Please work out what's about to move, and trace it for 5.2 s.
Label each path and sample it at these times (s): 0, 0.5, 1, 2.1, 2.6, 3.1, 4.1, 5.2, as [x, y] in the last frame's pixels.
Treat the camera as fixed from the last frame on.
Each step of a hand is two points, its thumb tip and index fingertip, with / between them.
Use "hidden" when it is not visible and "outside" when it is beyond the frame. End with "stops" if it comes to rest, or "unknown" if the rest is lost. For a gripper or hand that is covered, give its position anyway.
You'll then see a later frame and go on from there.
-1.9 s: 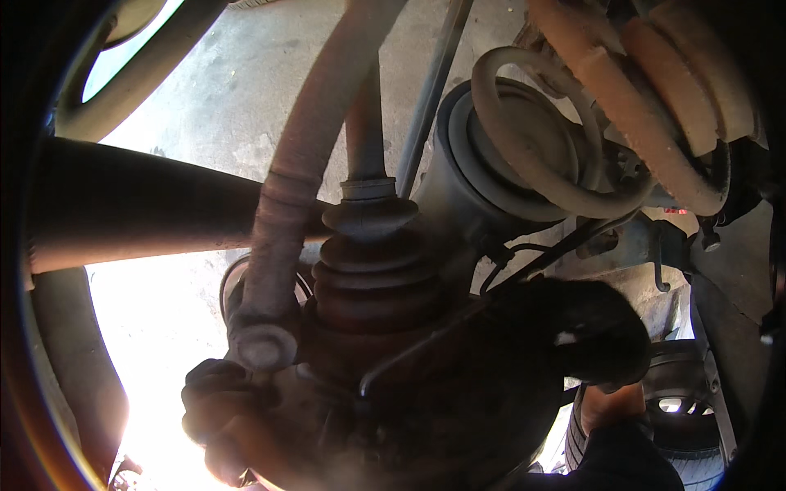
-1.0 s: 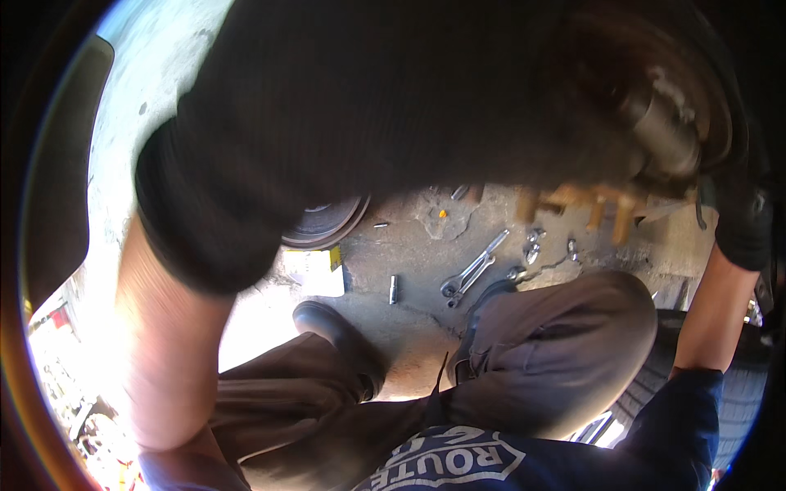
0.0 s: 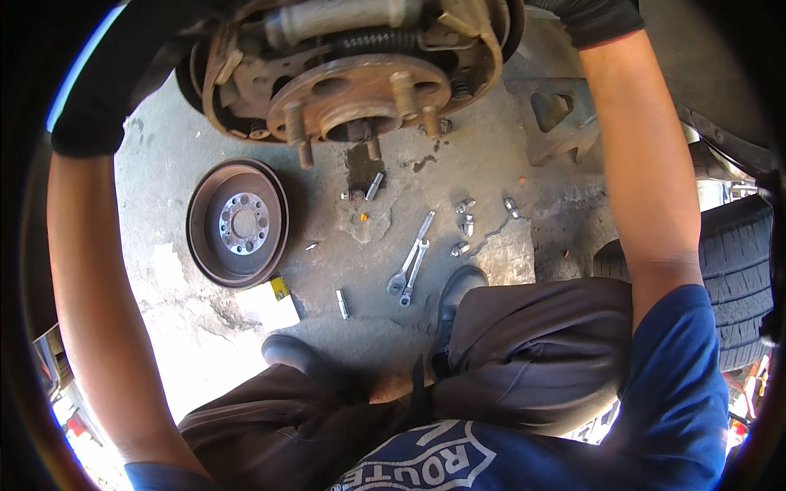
silver brake wheel cylinder: [344, 17] [340, 29] [364, 22] [318, 48] [285, 60] [298, 59] [337, 51] [345, 45]
left hand: [256, 14]/outside [309, 84]/outside [344, 76]/outside [289, 85]/[270, 19] [265, 109]/[240, 11] [280, 102]/[251, 35] [309, 95]/[291, 26] [307, 91]/[296, 9]

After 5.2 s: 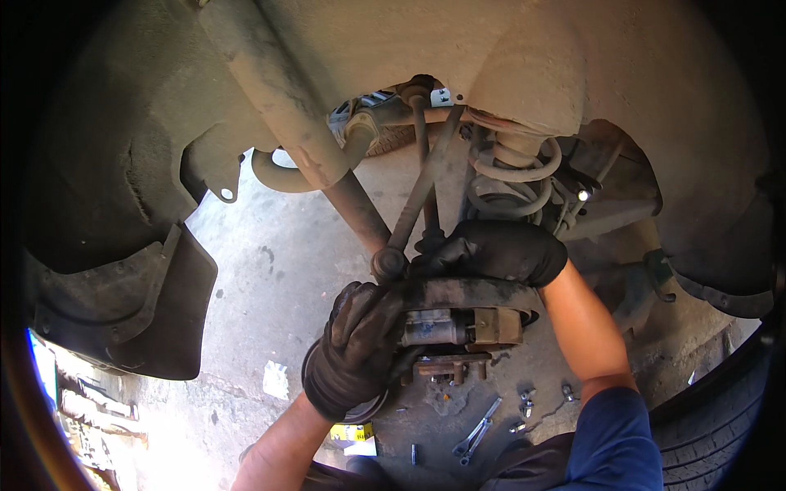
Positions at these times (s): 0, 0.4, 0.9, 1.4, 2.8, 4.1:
silver brake wheel cylinder: [430, 328] [436, 326] [448, 325] [456, 321] [427, 303] [435, 296]
left hand: [409, 348]/[403, 306] [420, 346]/[398, 317] [431, 341]/[419, 304] [433, 338]/[422, 310] [457, 324]/[461, 317] [473, 299]/[480, 315]
right hand: [441, 273]/[416, 274] [448, 279]/[428, 278] [473, 279]/[465, 276] [500, 271]/[493, 273] [451, 260]/[426, 258] [471, 244]/[454, 257]

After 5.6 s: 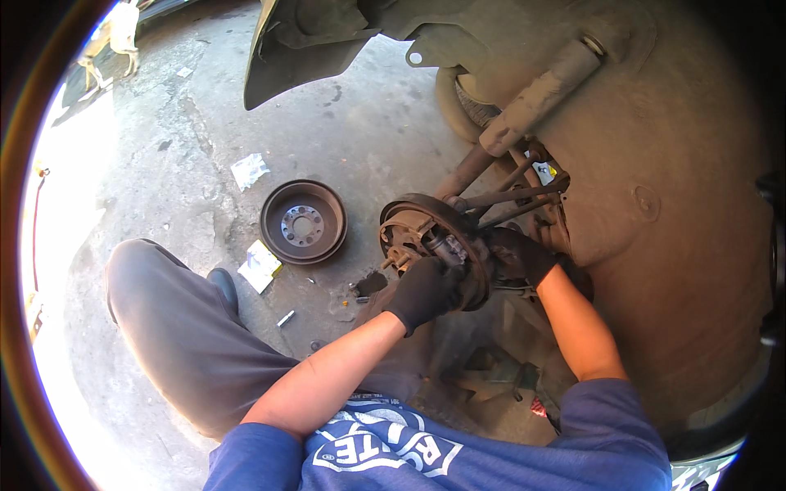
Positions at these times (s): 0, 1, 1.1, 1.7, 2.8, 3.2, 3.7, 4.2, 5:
left hand: [468, 271]/[455, 286] [458, 269]/[447, 281] [459, 267]/[449, 281] [442, 259]/[438, 252] [443, 257]/[442, 188] [442, 259]/[436, 191] [444, 253]/[438, 186] [439, 254]/[453, 249] [425, 244]/[445, 243]
right hand: [479, 260]/[463, 247] [477, 259]/[461, 249] [479, 254]/[462, 248] [481, 252]/[468, 239] [500, 247]/[494, 230] [525, 223]/[518, 211] [518, 229]/[510, 211] [490, 245]/[473, 226] [464, 237]/[453, 222]

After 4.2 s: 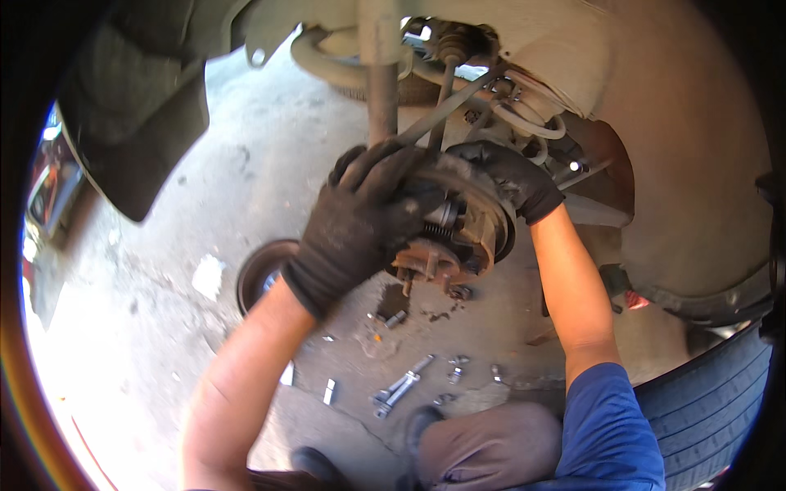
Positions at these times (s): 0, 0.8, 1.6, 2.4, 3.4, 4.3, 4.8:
silver brake wheel cylinder: [436, 211] [419, 215] [406, 213] [439, 203] [441, 211] [430, 207] [434, 207]
left hand: [415, 216]/[427, 199] [392, 218]/[415, 200] [382, 225]/[393, 182] [405, 209]/[406, 173] [410, 209]/[409, 194] [401, 220]/[400, 198] [401, 223]/[401, 183]
right hand: [469, 165]/[435, 159] [435, 179]/[412, 172] [448, 182]/[419, 175] [487, 144]/[449, 148] [481, 171]/[458, 170] [471, 184]/[452, 171] [475, 160]/[454, 154]

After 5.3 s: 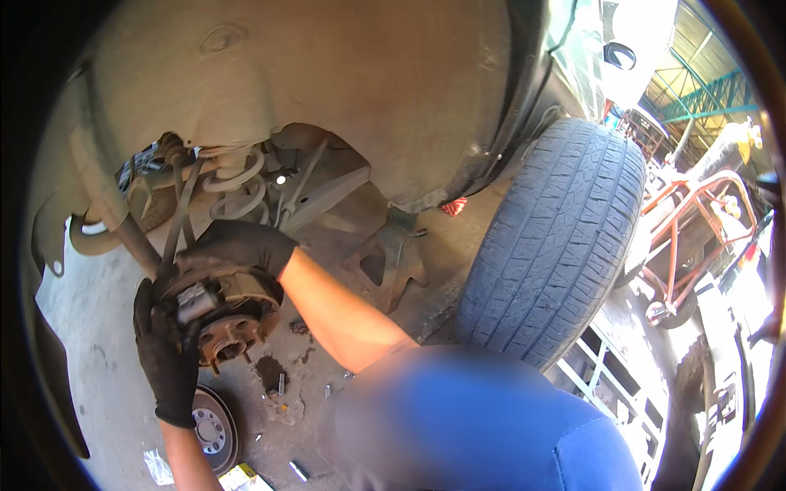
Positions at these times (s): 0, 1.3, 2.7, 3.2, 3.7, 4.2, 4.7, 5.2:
silver brake wheel cylinder: [196, 302] [213, 297] [196, 305] [194, 302] [199, 305] [209, 301] stops
left hand: [189, 323]/[167, 291] [207, 326]/[172, 276] [148, 275]/[151, 276] [135, 288]/[132, 276] [154, 277]/[166, 273] [202, 256]/[220, 251] [203, 262]/[222, 258] [202, 269]/[225, 262]
right hand: [190, 271]/[186, 266] [207, 222]/[203, 232] [193, 319]/[230, 309] [203, 315]/[232, 305] [218, 318]/[239, 310] [194, 321]/[237, 309] [187, 325]/[238, 301] [220, 306]/[235, 304]

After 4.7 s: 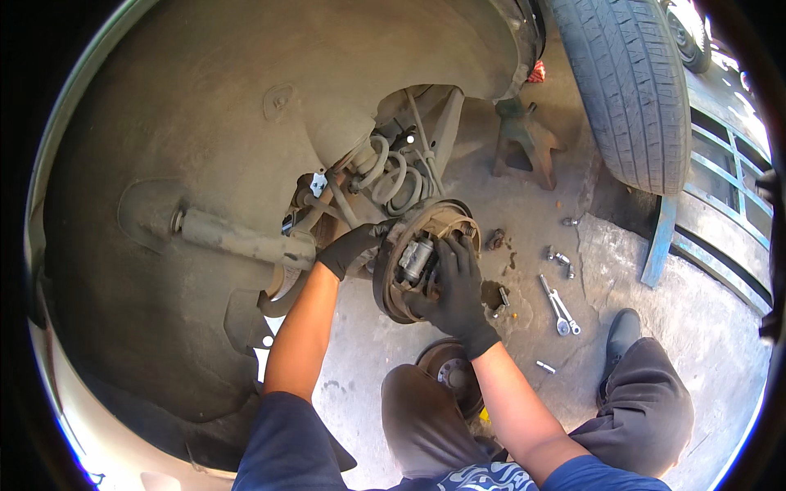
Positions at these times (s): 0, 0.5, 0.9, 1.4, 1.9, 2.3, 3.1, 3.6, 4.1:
left hand: [394, 238]/[405, 227] [399, 241]/[410, 227] [401, 243]/[417, 228] [409, 246]/[418, 214] [409, 246]/[414, 210] [409, 247]/[416, 210] [405, 249]/[415, 214] stops
right hand: [412, 288]/[441, 241] [430, 255]/[440, 246] [432, 255]/[442, 247] [415, 288]/[444, 240] [423, 287]/[447, 240] stops

